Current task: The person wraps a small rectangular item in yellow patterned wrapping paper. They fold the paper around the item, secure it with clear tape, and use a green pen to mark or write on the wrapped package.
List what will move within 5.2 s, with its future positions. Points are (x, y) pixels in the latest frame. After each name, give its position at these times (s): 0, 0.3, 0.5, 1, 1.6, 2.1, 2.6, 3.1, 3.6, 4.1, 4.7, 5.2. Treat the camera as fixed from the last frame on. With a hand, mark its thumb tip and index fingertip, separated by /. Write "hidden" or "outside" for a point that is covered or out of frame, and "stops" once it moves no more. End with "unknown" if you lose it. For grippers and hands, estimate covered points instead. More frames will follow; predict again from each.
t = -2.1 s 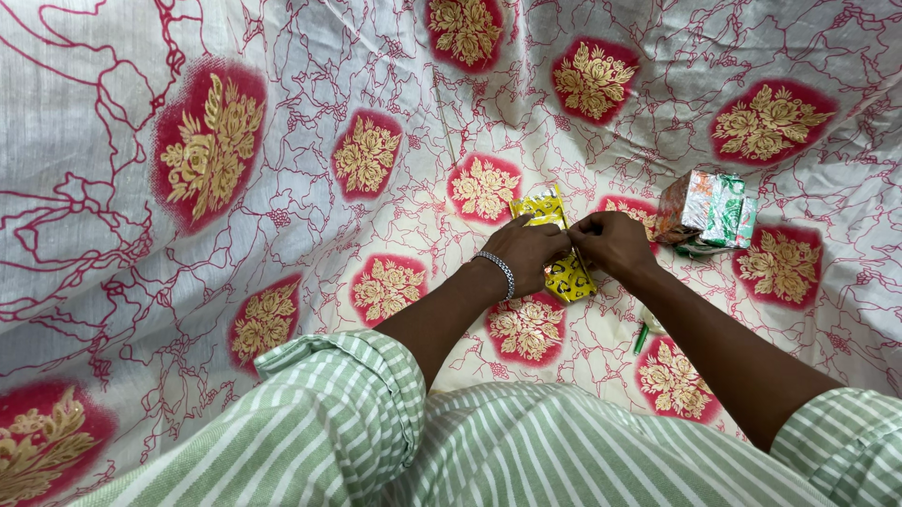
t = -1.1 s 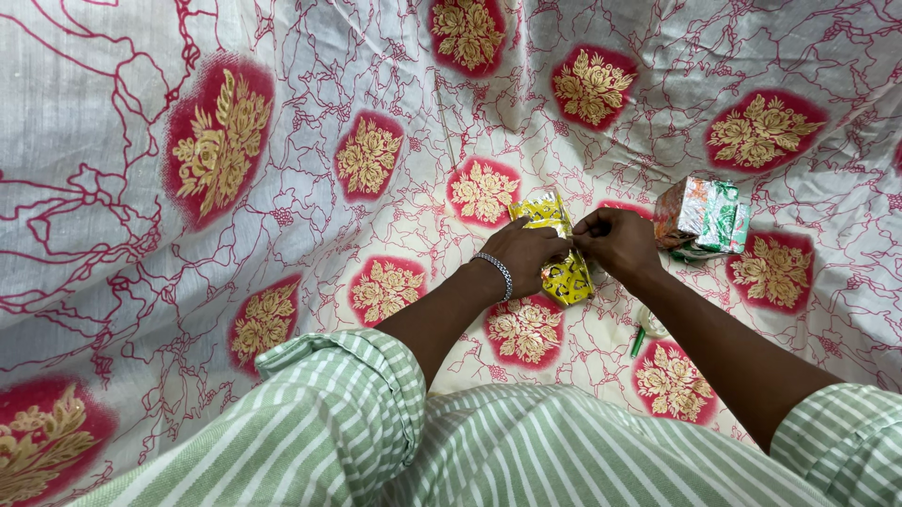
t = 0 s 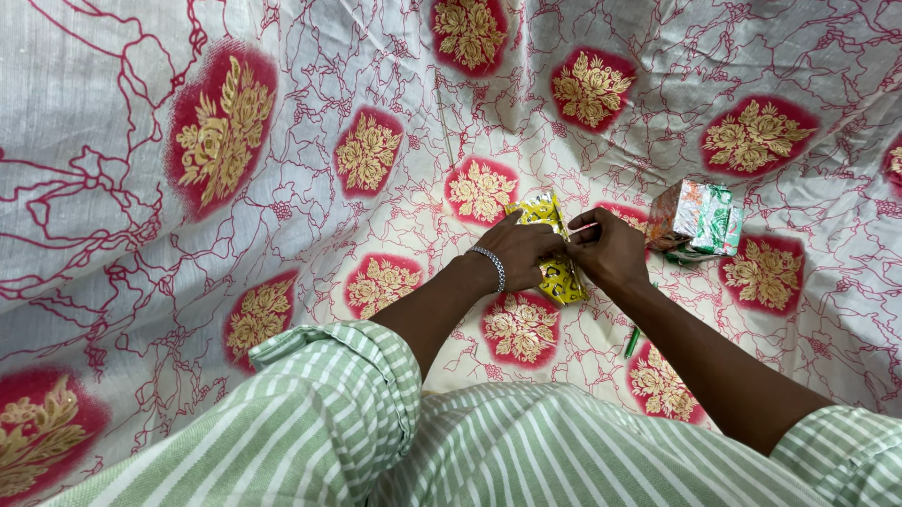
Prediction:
yellow patterned wrapped package: (551, 251) (550, 252) (545, 253) (545, 249) (535, 252) (532, 251) (530, 246) (534, 246) (533, 254) (551, 258) (576, 255) (563, 259)
left hand: (539, 273)/(558, 251) (538, 271)/(552, 246) (538, 260)/(546, 229) (547, 230)/(553, 211) (549, 207)/(535, 216) (539, 205)/(531, 213) (531, 216)/(517, 217) (536, 228)/(564, 201) (514, 265)/(544, 237) (536, 274)/(540, 244) (542, 284)/(546, 257) (540, 287)/(551, 250)
right hand: (566, 247)/(576, 230) (563, 248)/(575, 230) (557, 255)/(567, 233) (528, 277)/(558, 251) (525, 276)/(551, 252) (525, 276)/(550, 251) (528, 280)/(539, 251) (532, 277)/(539, 252) (539, 277)/(544, 250) (569, 279)/(556, 242) (615, 253)/(612, 260) (587, 230)/(585, 244)

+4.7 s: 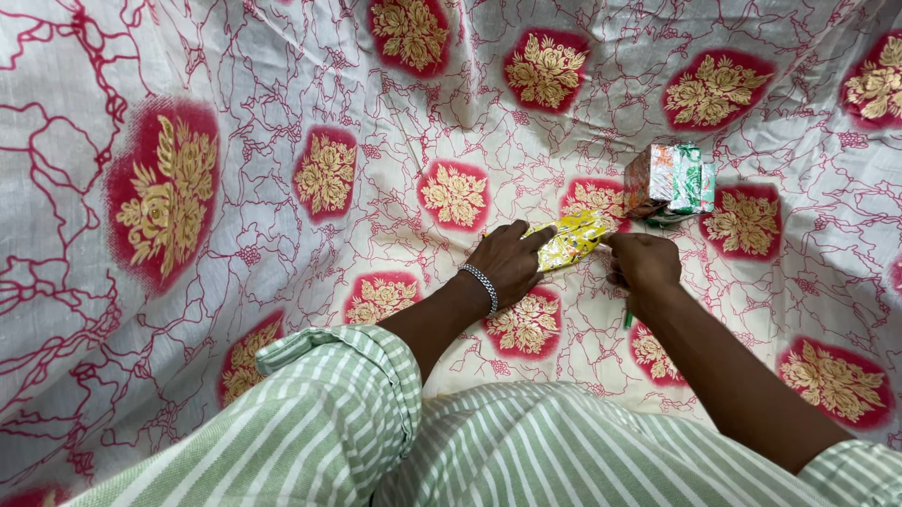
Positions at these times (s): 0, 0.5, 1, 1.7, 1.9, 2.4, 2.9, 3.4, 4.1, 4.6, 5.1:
yellow patterned wrapped package: (567, 242) (554, 247) (547, 248) (551, 248) (549, 250) (546, 250) (548, 249) (548, 248) (545, 256) stops
left hand: (537, 277)/(537, 249) (536, 280)/(541, 241) (535, 281)/(544, 236) (535, 282)/(544, 235) (534, 282)/(545, 237) (533, 281)/(542, 234) (531, 281)/(532, 249) (536, 283)/(526, 250) (537, 255)/(531, 253) (535, 256)/(544, 246) (533, 264)/(559, 236)
right hand: (605, 233)/(603, 240) (573, 214)/(573, 228) (567, 211)/(566, 223) (571, 226)/(574, 232) (569, 220)/(573, 232) (561, 237)/(565, 245) (557, 240)/(569, 248) (565, 239)/(573, 240) (562, 229)/(573, 226) stops

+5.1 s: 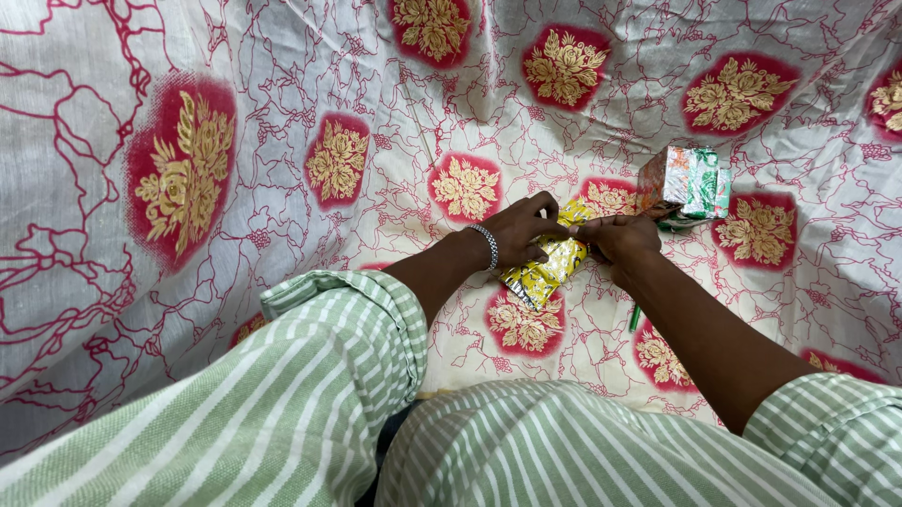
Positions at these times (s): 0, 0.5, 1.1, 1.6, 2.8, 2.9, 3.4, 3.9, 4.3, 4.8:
clear tape roll: hidden (653, 297) (650, 283) (568, 262) (572, 252) (572, 252) (572, 259) (570, 259) stops
right hand: (577, 229)/(589, 228) (645, 275)/(658, 262) (642, 299)/(671, 279) (585, 264)/(574, 247) (567, 246)/(569, 251) (568, 245)/(567, 250) (566, 254)/(573, 247) (557, 255)/(569, 243) (561, 265)/(561, 237) (561, 270)/(547, 240)

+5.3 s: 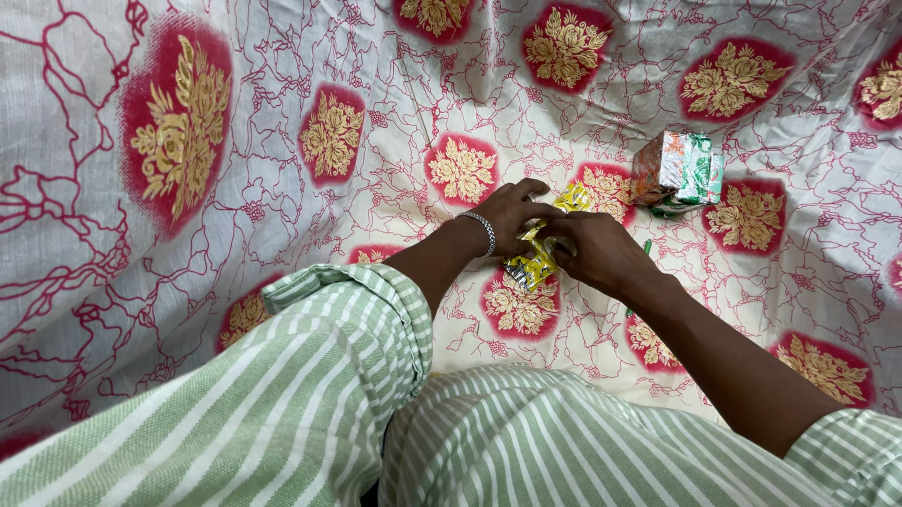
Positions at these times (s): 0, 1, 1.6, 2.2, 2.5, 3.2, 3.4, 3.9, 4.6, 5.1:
yellow patterned wrapped package: (538, 242) (545, 239) (549, 237) (553, 237) (556, 238) (551, 239) (546, 238) (548, 263) (565, 258) (581, 273)
clear tape roll: (558, 246) (568, 253) (563, 253) (568, 254) (571, 255) (575, 249) (569, 228) (547, 239) hidden hidden
left hand: (529, 256)/(559, 212) (530, 255)/(565, 213) (532, 256)/(563, 216) (545, 242)/(564, 216) (546, 249)/(562, 217) (553, 249)/(528, 234) (563, 252)/(556, 248) (566, 258)/(577, 270) (551, 265)/(548, 229) (582, 258)/(554, 250)
right hand: (556, 252)/(540, 236) (562, 267)/(554, 234) (566, 266)/(546, 248) (567, 265)/(561, 231) (575, 267)/(582, 244) (576, 259)/(578, 250) (586, 242)/(584, 231) (593, 269)/(627, 244) (589, 265)/(585, 269) (587, 257)/(581, 258)

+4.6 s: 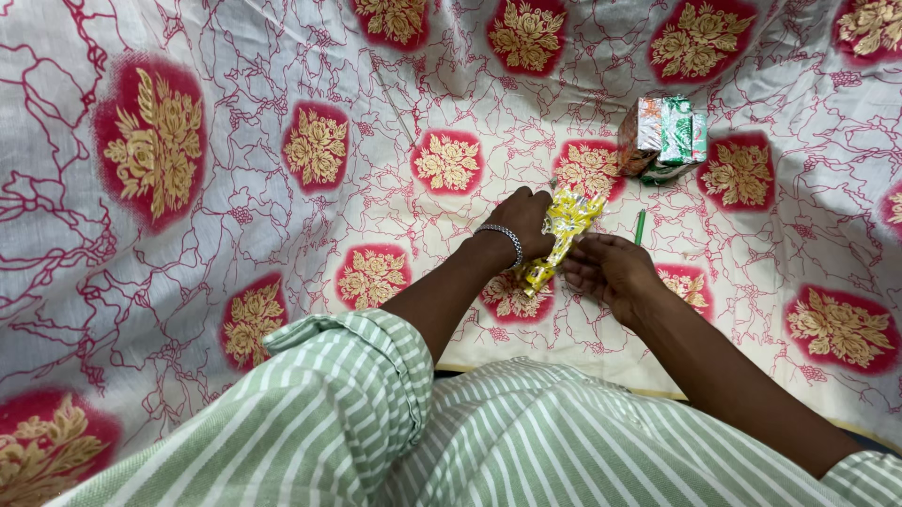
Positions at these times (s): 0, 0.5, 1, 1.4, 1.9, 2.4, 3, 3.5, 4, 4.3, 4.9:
yellow patterned wrapped package: (561, 235) (577, 247) (571, 252) (564, 260) (564, 257) (564, 253) (563, 257) stops
green pen: (640, 231) (640, 231) (640, 231) (640, 231) (627, 241) (617, 210) (610, 219) (607, 223) (601, 225) stops
left hand: (548, 243)/(542, 208) (575, 232)/(548, 228) (573, 222)/(546, 233) (571, 240)/(536, 238) (568, 231)/(540, 238) (561, 222)/(544, 237) (557, 222)/(546, 238) (565, 235)/(533, 228) (548, 237)/(521, 235) (551, 237)/(521, 230) (571, 242)/(525, 235)
right hand: (585, 239)/(582, 243) (581, 230)/(576, 232) (578, 234)/(576, 235) (572, 237)/(566, 241) (620, 223)/(638, 219) (647, 205)/(635, 210) (592, 227)/(603, 217) (577, 233)/(593, 225) (578, 232)/(592, 226) (572, 233)/(586, 226) (558, 238)/(590, 228)

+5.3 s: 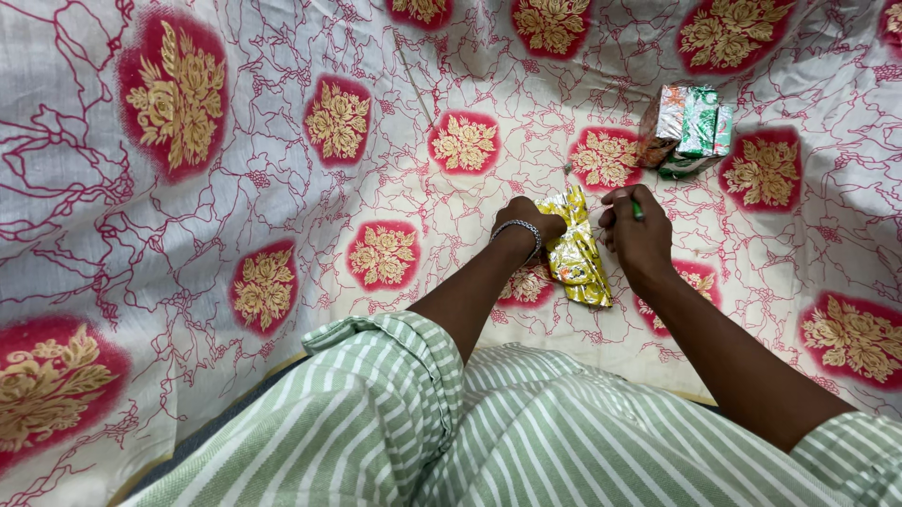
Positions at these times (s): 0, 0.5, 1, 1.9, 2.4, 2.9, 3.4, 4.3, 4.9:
yellow patterned wrapped package: (575, 248) (574, 249) (571, 250) (573, 252) (576, 258) (563, 250) (562, 252) (556, 245) (564, 220)
clear tape roll: hidden hidden hidden hidden hidden hidden (517, 244) (618, 225) (583, 250)
green pen: (636, 210) (624, 229) (617, 227) (609, 231) (601, 236) (623, 227) (605, 234) (587, 209) (587, 209)
left hand: (561, 229)/(535, 226) (562, 227)/(537, 229) (556, 229)/(540, 233) (558, 227)/(533, 223) (570, 230)/(544, 230) (533, 225)/(528, 238) (528, 219)/(525, 227) (532, 218)/(507, 213) (543, 222)/(537, 210)
right hand: (617, 194)/(607, 203) (595, 226)/(593, 219) (586, 226)/(585, 225) (576, 237)/(575, 230) (575, 247)/(576, 236) (604, 204)/(598, 211) (590, 232)/(609, 208) (624, 225)/(619, 229) (594, 246)/(587, 253)

